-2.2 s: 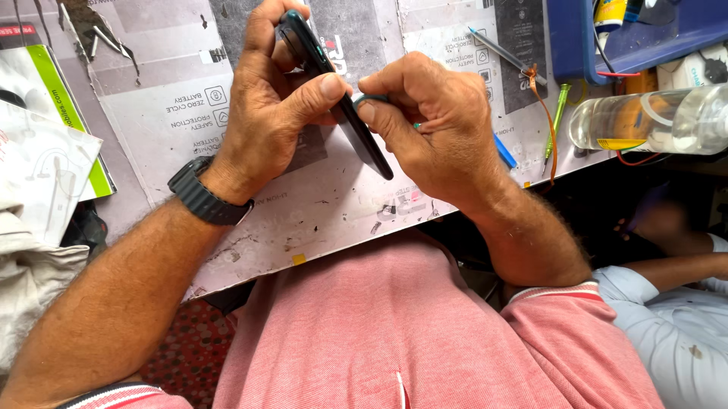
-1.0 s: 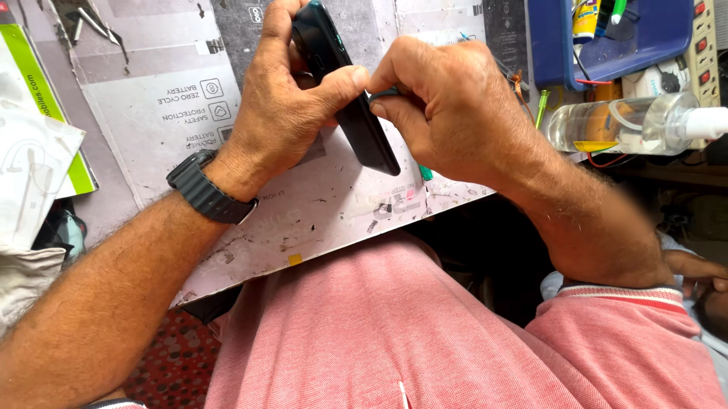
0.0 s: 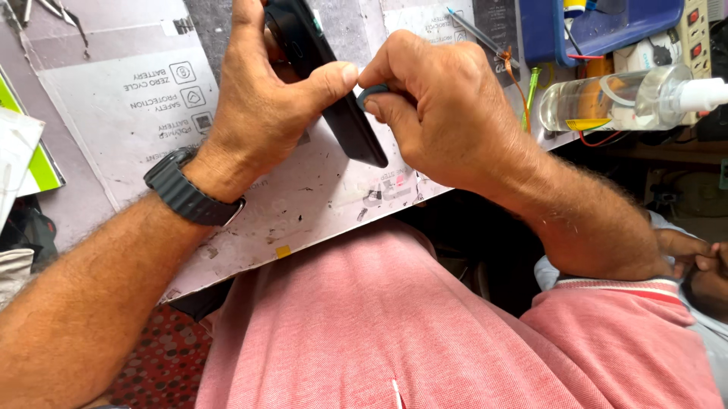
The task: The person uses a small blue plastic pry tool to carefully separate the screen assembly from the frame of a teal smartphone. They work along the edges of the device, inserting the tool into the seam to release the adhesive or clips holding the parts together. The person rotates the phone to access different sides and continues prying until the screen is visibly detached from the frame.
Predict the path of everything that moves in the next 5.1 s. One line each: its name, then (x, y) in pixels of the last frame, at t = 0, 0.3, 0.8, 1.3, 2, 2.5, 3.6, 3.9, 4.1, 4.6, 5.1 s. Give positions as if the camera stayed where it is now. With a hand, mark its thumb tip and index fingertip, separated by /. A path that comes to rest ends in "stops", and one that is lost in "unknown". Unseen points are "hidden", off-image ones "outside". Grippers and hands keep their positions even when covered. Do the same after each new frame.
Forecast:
small blue plastic pry tool: (372, 93) (376, 101) (383, 108) (387, 120) (364, 63) (352, 31) outside outside (344, 7) (348, 42) (350, 56)
left hand: (354, 70)/outside (355, 62)/outside (346, 65)/(303, 21) (338, 53)/(297, 32) (380, 124)/outside (381, 109)/outside (385, 109)/outside (389, 102)/outside (387, 103)/outside (383, 115)/outside (376, 112)/outside
right hand: (371, 100)/(376, 84) (375, 110)/(380, 95) (383, 113)/(387, 101) (389, 123)/(392, 118) (361, 63)/(366, 49) (352, 39)/(356, 25) outside outside (342, 9)/outside (357, 48)/(359, 37) (352, 60)/(357, 54)

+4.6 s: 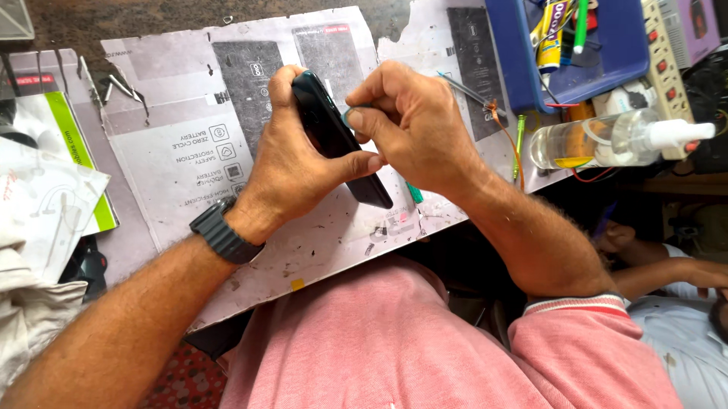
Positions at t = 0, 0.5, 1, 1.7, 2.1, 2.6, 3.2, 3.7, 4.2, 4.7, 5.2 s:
teal smartphone: (338, 139) (332, 136) (335, 146) (329, 149) (325, 142) (326, 145) (331, 148) (323, 148) (327, 145) stops
small blue plastic pry tool: (351, 112) (353, 123) (353, 129) (356, 146) (366, 162) (370, 171) (372, 171) (373, 175) (375, 176) (380, 186) (378, 186)
left hand: (382, 166)/(306, 76) (377, 164)/(309, 79) (377, 178)/(306, 82) (333, 114)/(307, 97) (326, 105)/(304, 99) (332, 111)/(306, 94) (358, 157)/(310, 83) (354, 152)/(307, 90) (358, 151)/(316, 101) (362, 151)/(322, 106) (358, 144)/(333, 128)
right hand: (359, 116)/(359, 108) (355, 126)/(359, 121) (358, 131)/(361, 121) (353, 149)/(358, 139) (365, 163)/(369, 160) (369, 173)/(373, 168) (369, 171)/(375, 167) (372, 181)/(377, 174) (375, 178)/(381, 173) (382, 188)/(388, 180) (380, 187)/(386, 182)

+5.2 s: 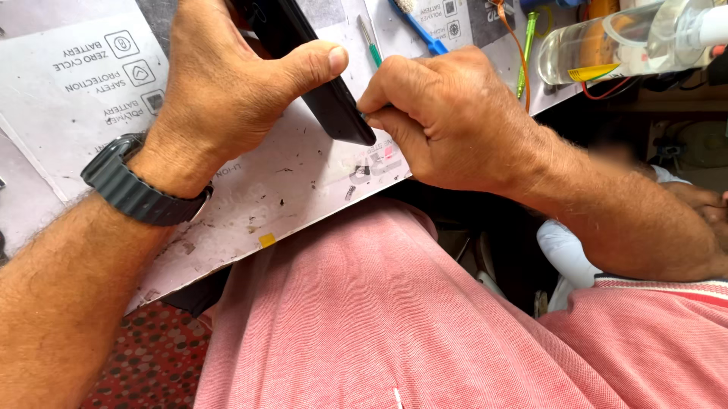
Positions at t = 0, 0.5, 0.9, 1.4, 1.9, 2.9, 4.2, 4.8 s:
teal smartphone: (296, 50) (296, 49) (294, 51) (298, 56) (291, 47) (296, 33) stops
small blue plastic pry tool: (369, 116) (370, 117) (371, 117) (372, 120) (373, 123) (382, 122) (373, 103) (373, 113)
left hand: (340, 54)/(302, 28) (338, 53)/(304, 29) (335, 50)/(306, 32) (340, 57)/(302, 36) (333, 51)/(292, 33) (319, 40)/outside (322, 30)/(285, 11) (332, 32)/outside
right hand: (370, 118)/(379, 111) (373, 121)/(378, 115) (376, 117)/(381, 108) (377, 130)/(382, 125) (375, 126)/(380, 115) (383, 134)/(384, 107) (370, 107)/(374, 94) (377, 115)/(383, 109)

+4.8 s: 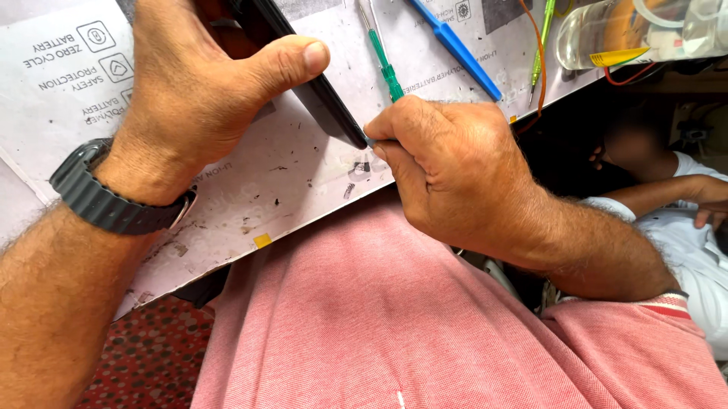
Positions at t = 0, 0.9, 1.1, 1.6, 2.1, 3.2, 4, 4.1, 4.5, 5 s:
teal smartphone: (280, 50) (285, 49) (288, 50) (288, 51) (279, 51) (277, 61) (295, 54) (292, 52) (288, 53) (280, 62)
small blue plastic pry tool: (372, 141) (382, 133) (379, 140) (377, 138) (375, 136) (367, 135) (352, 133) (351, 120) (390, 155) (369, 129)
left hand: (326, 54)/(286, 9) (324, 55)/(281, 17) (329, 51)/(284, 17) (332, 52)/(291, 15) (323, 50)/(270, 21) (306, 69)/outside (309, 69)/outside (308, 65)/outside (303, 64)/outside (298, 81)/outside
right hand: (377, 141)/(383, 138) (384, 139)/(389, 125) (388, 138)/(392, 132) (396, 144)/(380, 139) (379, 142)/(386, 131) (371, 142)/(366, 123) (359, 126)/(350, 116) (350, 123)/(344, 109) (380, 173)/(372, 148) (374, 144)/(372, 112)

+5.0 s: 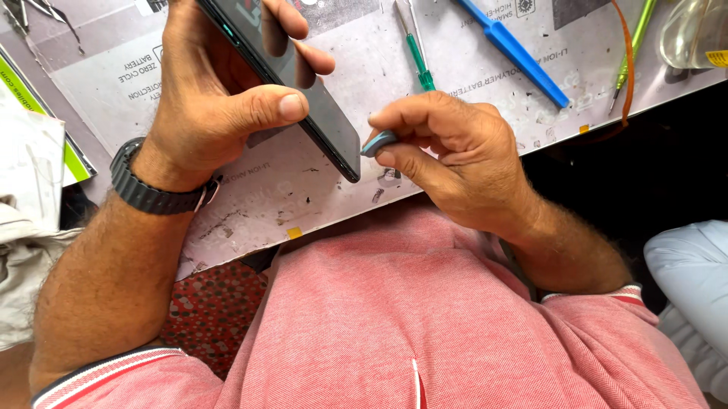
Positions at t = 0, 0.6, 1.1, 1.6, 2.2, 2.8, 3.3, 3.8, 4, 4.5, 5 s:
teal smartphone: (289, 86) (280, 87) (288, 118) (295, 139) (301, 151) (312, 156) (301, 142) (297, 131) (295, 129) (301, 136) (303, 144)
small blue plastic pry tool: (379, 142) (358, 145) (342, 142) (329, 148) (318, 146) (332, 127) (319, 114) (344, 109) (344, 102) (343, 120) (333, 142)
left hand: (302, 104)/(266, 0) (312, 107)/outside (334, 141)/(229, 4) (356, 177)/(229, 15) (363, 166)/(257, 15) (371, 157)/(257, 24) (348, 132)/(256, 6) (351, 130)/outside (355, 131)/outside (351, 141)/outside (365, 154)/(264, 14)
right hand: (385, 156)/(381, 127) (356, 158)/(360, 126) (337, 152)/(353, 138) (327, 151)/(340, 147) (315, 147)/(324, 135) (331, 131)/(340, 116) (310, 112)/(317, 101) (338, 116)/(359, 87) (342, 115)/(357, 85) (340, 120)/(361, 101) (336, 136)/(343, 132)

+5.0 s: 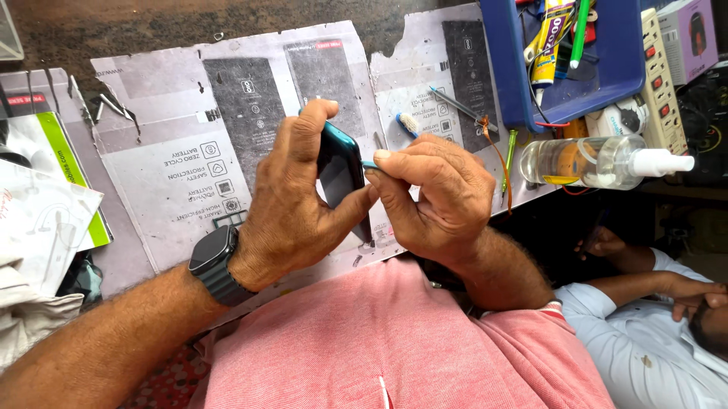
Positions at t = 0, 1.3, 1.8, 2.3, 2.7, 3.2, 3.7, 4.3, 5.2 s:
teal smartphone: (342, 177) (345, 181) (347, 182) (349, 184) (351, 186) (358, 199) (367, 207) (371, 213) (369, 214)
small blue plastic pry tool: (373, 166) (383, 172) (392, 167) (393, 171) (394, 173) (408, 200) (415, 225) stops
left hand: (379, 187)/(333, 105) (381, 199)/(342, 118) (383, 206)/(345, 122) (383, 206)/(349, 124) (382, 206)/(349, 125) (389, 219)/(367, 144) (382, 222)/(364, 141) (380, 218)/(379, 149) (379, 220)/(374, 151)
right hand: (371, 166)/(384, 157) (377, 174)/(394, 165) (386, 175)/(403, 161) (385, 176)/(401, 160) (385, 182)/(404, 167) (405, 211)/(415, 192) (406, 232)/(427, 214) stops

